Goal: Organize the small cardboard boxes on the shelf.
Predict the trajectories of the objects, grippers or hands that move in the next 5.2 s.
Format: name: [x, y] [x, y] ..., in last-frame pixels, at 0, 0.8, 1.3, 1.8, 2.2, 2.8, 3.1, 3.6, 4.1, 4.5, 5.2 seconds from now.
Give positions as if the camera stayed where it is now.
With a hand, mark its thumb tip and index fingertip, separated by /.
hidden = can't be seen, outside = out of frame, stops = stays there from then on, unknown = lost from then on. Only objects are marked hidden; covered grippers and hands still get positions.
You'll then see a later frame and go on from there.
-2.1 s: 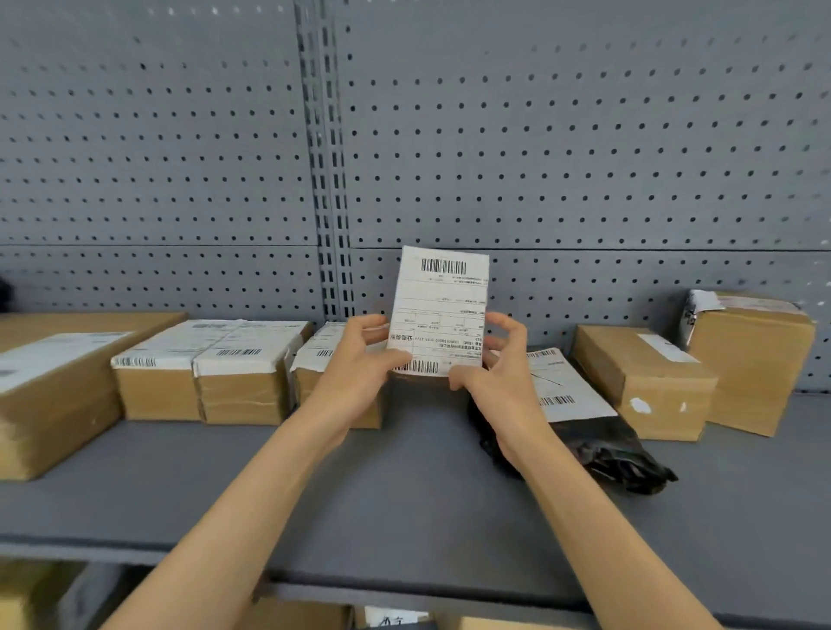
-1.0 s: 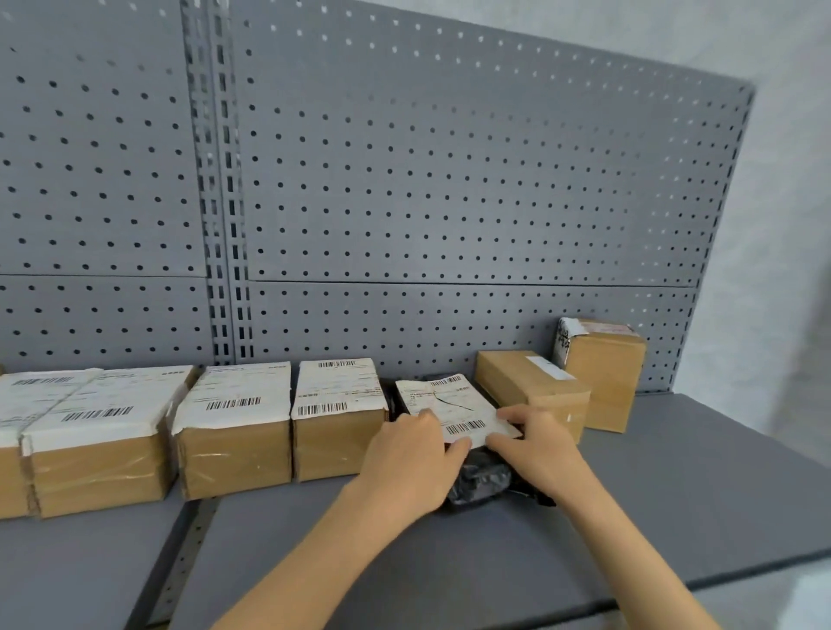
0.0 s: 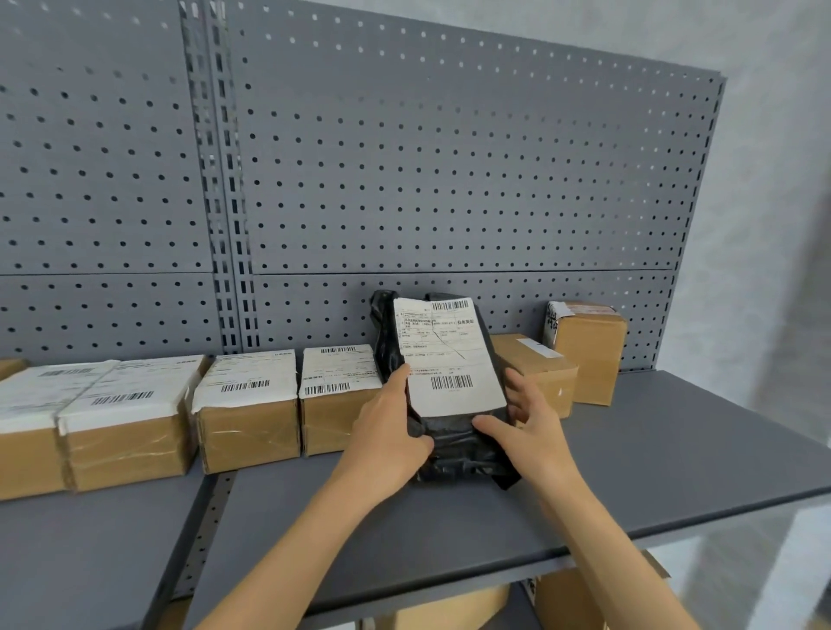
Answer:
black plastic mailer with large white label: [444, 386] [466, 419] stops
small cardboard box with label and two handwritten characters: [536, 373] [538, 376] [569, 332] [554, 298] [554, 292] [547, 362] [539, 390] [536, 389] [520, 372] [546, 369] [518, 370]
small cardboard box with orange-cornered label and bold handwriting: [586, 351] [586, 351] [586, 351] [586, 351] [586, 351] [586, 351] [586, 351] [586, 351] [586, 351] [588, 348] [629, 293]
left hand: [433, 433]/[419, 351] [549, 372]/[506, 340] [596, 353]/[530, 323] [571, 320]/[537, 301] [564, 332]/[548, 317] [538, 381]/[523, 320] [536, 396]/[507, 340] [537, 379]/[518, 352] [505, 373]/[496, 333] [556, 355]/[547, 312] [648, 360]/[598, 298]
right hand: [473, 417]/[501, 365] [549, 386]/[572, 363] [571, 357]/[583, 319] [615, 327]/[592, 291] [608, 334]/[587, 288] [587, 391]/[588, 307] [582, 410]/[571, 355] [582, 401]/[586, 349] [573, 390]/[565, 363] [584, 325]/[609, 293] [691, 293]/[724, 293]

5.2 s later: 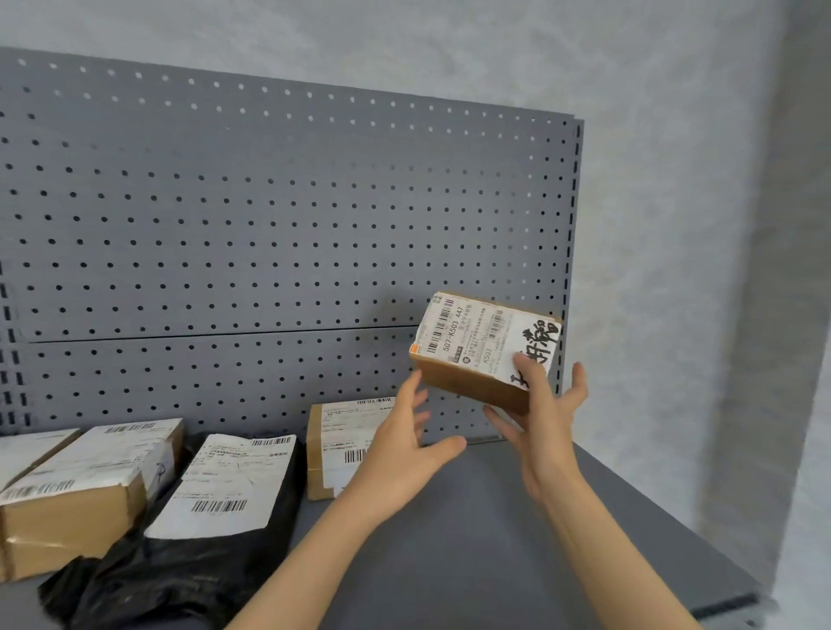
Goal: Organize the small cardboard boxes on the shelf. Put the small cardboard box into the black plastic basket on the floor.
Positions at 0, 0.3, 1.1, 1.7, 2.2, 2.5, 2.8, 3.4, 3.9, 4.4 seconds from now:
small cardboard box with orange-cornered label and bold handwriting: [486, 351] [449, 347] [584, 386] hidden hidden hidden hidden hidden hidden hidden
left hand: [468, 438]/[424, 361] [449, 422]/[388, 345] [502, 467]/[519, 373] unknown
right hand: [513, 356]/[573, 352] [472, 369]/[525, 331] [530, 432]/[604, 362] unknown

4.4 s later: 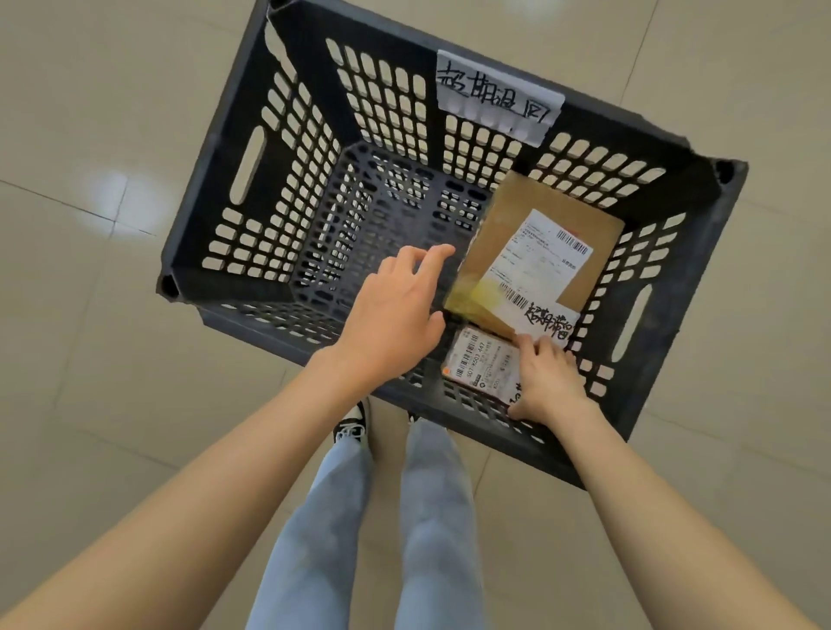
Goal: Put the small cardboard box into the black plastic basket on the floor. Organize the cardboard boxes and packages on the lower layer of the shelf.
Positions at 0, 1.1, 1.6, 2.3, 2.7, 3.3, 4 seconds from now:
small cardboard box with orange-cornered label and bold handwriting: [487, 365] outside hidden hidden hidden hidden hidden
right hand: [508, 408]/[518, 335] outside unknown

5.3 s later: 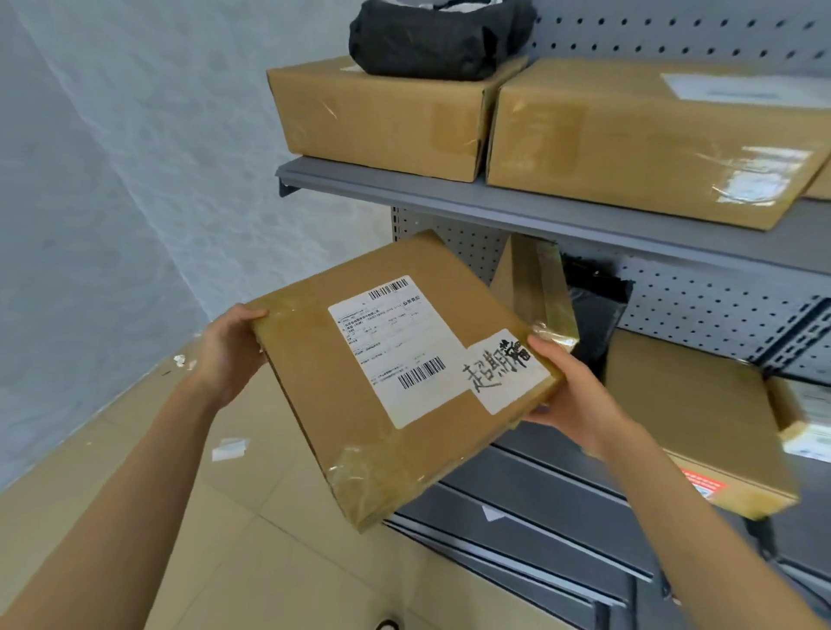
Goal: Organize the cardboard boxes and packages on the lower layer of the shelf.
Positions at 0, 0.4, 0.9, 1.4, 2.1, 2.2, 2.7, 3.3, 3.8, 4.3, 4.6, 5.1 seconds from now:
flat cardboard box with handwritten white sticker: [403, 370] [436, 357] [483, 368] outside hidden hidden hidden hidden hidden hidden hidden hidden
left hand: [267, 312]/[295, 311] [397, 358]/[303, 299] [444, 442]/[387, 317] outside unknown
right hand: [525, 342]/[505, 340] [561, 366]/[542, 366] [572, 511]/[616, 428] unknown

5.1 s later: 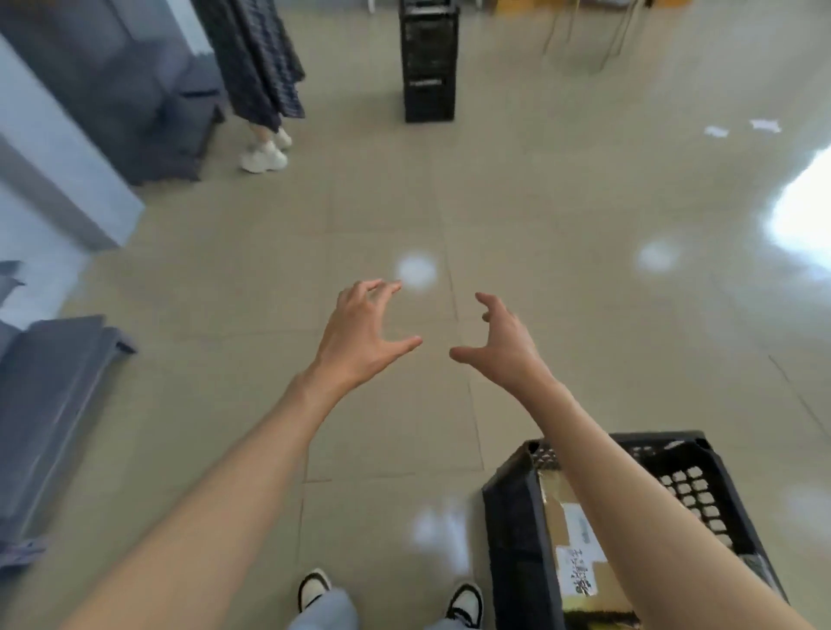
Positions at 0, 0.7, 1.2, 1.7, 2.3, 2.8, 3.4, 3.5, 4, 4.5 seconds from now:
left hand: [422, 339]/[400, 281] outside outside unknown
right hand: [449, 351]/[478, 292] outside outside outside outside unknown

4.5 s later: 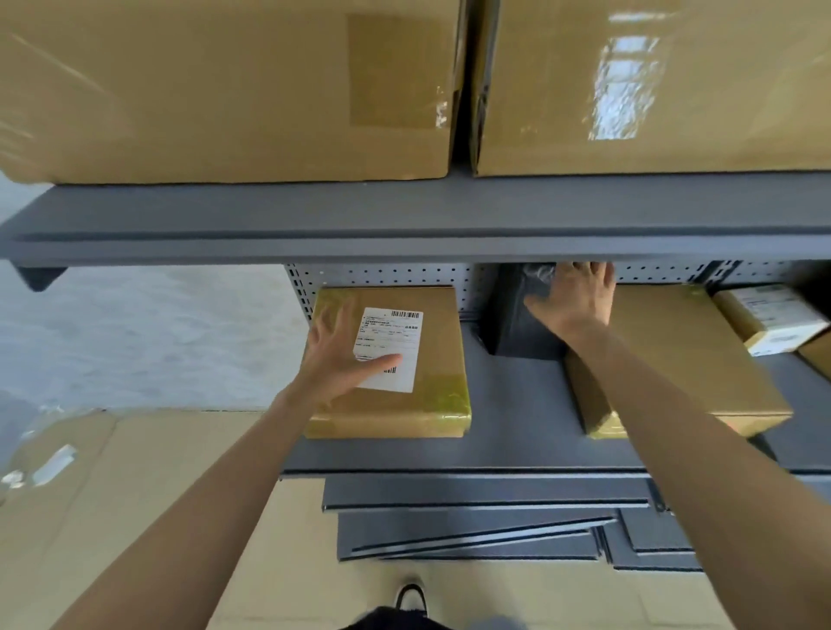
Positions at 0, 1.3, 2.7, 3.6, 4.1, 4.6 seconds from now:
black plastic package with torn white label: [530, 312] [511, 342] [424, 336] stops
flat cardboard box with red sticker: [682, 360] [682, 360] [657, 362] [647, 348] [609, 355] [581, 353]
left hand: [402, 361]/[353, 293] [499, 409]/[486, 346] [626, 389]/[583, 335] [608, 410]/[589, 420] [657, 286]/[551, 264] [591, 364]/[533, 308]
right hand: [531, 295]/[564, 263] [539, 406]/[547, 346] [706, 381]/[766, 376] [755, 349]/[765, 313] [694, 338]/[664, 332] [688, 363]/[681, 363]

